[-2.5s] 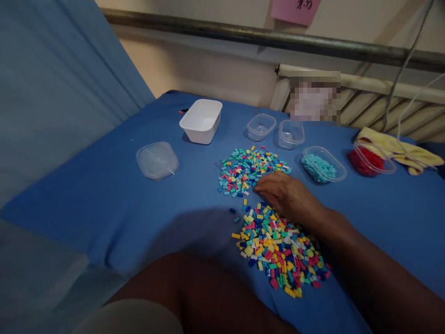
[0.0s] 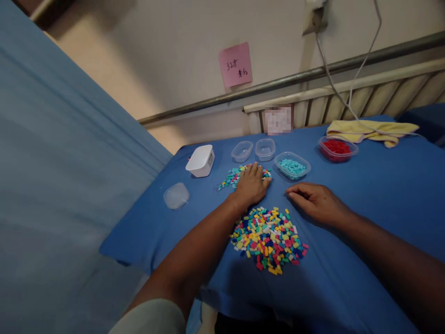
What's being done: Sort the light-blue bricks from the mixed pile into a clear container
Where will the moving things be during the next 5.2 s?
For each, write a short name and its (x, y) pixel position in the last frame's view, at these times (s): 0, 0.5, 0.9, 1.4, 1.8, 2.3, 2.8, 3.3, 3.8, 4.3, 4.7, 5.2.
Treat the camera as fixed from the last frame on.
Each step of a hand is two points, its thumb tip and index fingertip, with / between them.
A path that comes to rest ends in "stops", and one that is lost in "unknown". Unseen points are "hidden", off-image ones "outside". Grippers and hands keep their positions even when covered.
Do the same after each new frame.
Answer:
large pile of multicolored bricks: (268, 238) (268, 238) (268, 238) (278, 244) (270, 241) (254, 236) (261, 234) stops
small pile of mostly light-blue mixed bricks: (242, 176) (249, 180) (251, 182) stops
left hand: (271, 179)/(261, 167) (278, 189)/(266, 174) (238, 188)/(230, 177) (257, 231)/(253, 210) (268, 279)/(247, 216) (258, 264)/(249, 216) (249, 203)/(250, 187) (225, 203)/(230, 194) (222, 195)/(232, 194) (220, 201)/(229, 195) (233, 199)/(240, 196) (238, 203)/(238, 204)
right hand: (290, 195)/(285, 195) (291, 198)/(285, 197) (294, 201)/(289, 199) (285, 230)/(273, 214) (288, 276)/(265, 222) (262, 266)/(244, 224) (276, 208)/(267, 197) (278, 206)/(268, 198) stops

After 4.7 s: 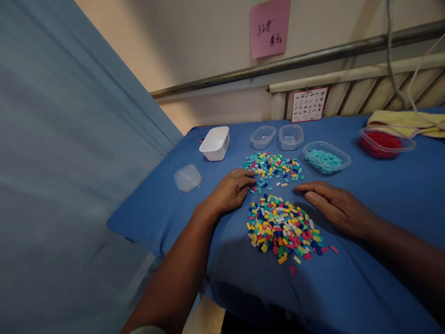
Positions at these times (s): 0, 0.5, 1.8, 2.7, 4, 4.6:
left hand: (251, 186)/(259, 184) (257, 190)/(256, 191) (249, 193)/(255, 193) (301, 146)/(305, 143) (264, 185)/(265, 184) (280, 163)/(273, 164)

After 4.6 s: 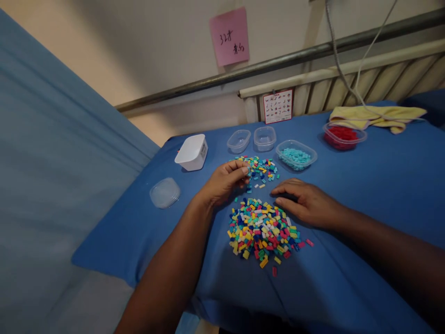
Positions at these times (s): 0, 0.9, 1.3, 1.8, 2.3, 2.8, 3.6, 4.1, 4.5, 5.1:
left hand: (253, 170)/(248, 171) (242, 179)/(249, 179) (243, 187)/(252, 184) (242, 192)/(249, 190) (244, 196)/(245, 190) (247, 193)/(240, 179) (247, 185)/(254, 182) (243, 188)/(252, 186) (242, 189)/(247, 191) (248, 190)/(251, 193)

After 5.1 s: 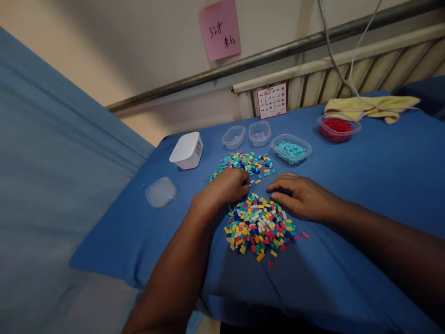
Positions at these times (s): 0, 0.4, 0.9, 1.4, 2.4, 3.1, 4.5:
left hand: (244, 187)/(247, 190) (273, 145)/(276, 146) (252, 169)/(264, 166) (251, 173)/(265, 166) (247, 181)/(250, 178) (256, 177)/(259, 178) (253, 177)/(258, 174)

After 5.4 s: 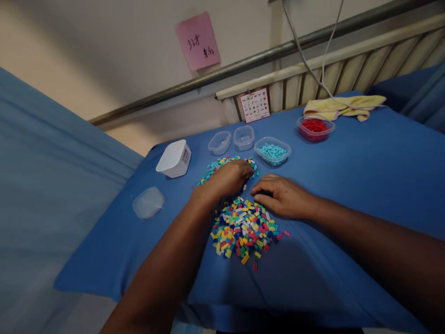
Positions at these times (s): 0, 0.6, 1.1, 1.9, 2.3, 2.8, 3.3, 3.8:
left hand: (247, 175)/(253, 177) (235, 177)/(244, 174) (243, 195)/(250, 196) (239, 179)/(244, 175) (247, 178)/(252, 175) (246, 180)/(253, 178) (246, 182)/(250, 179) (248, 172)/(253, 170)

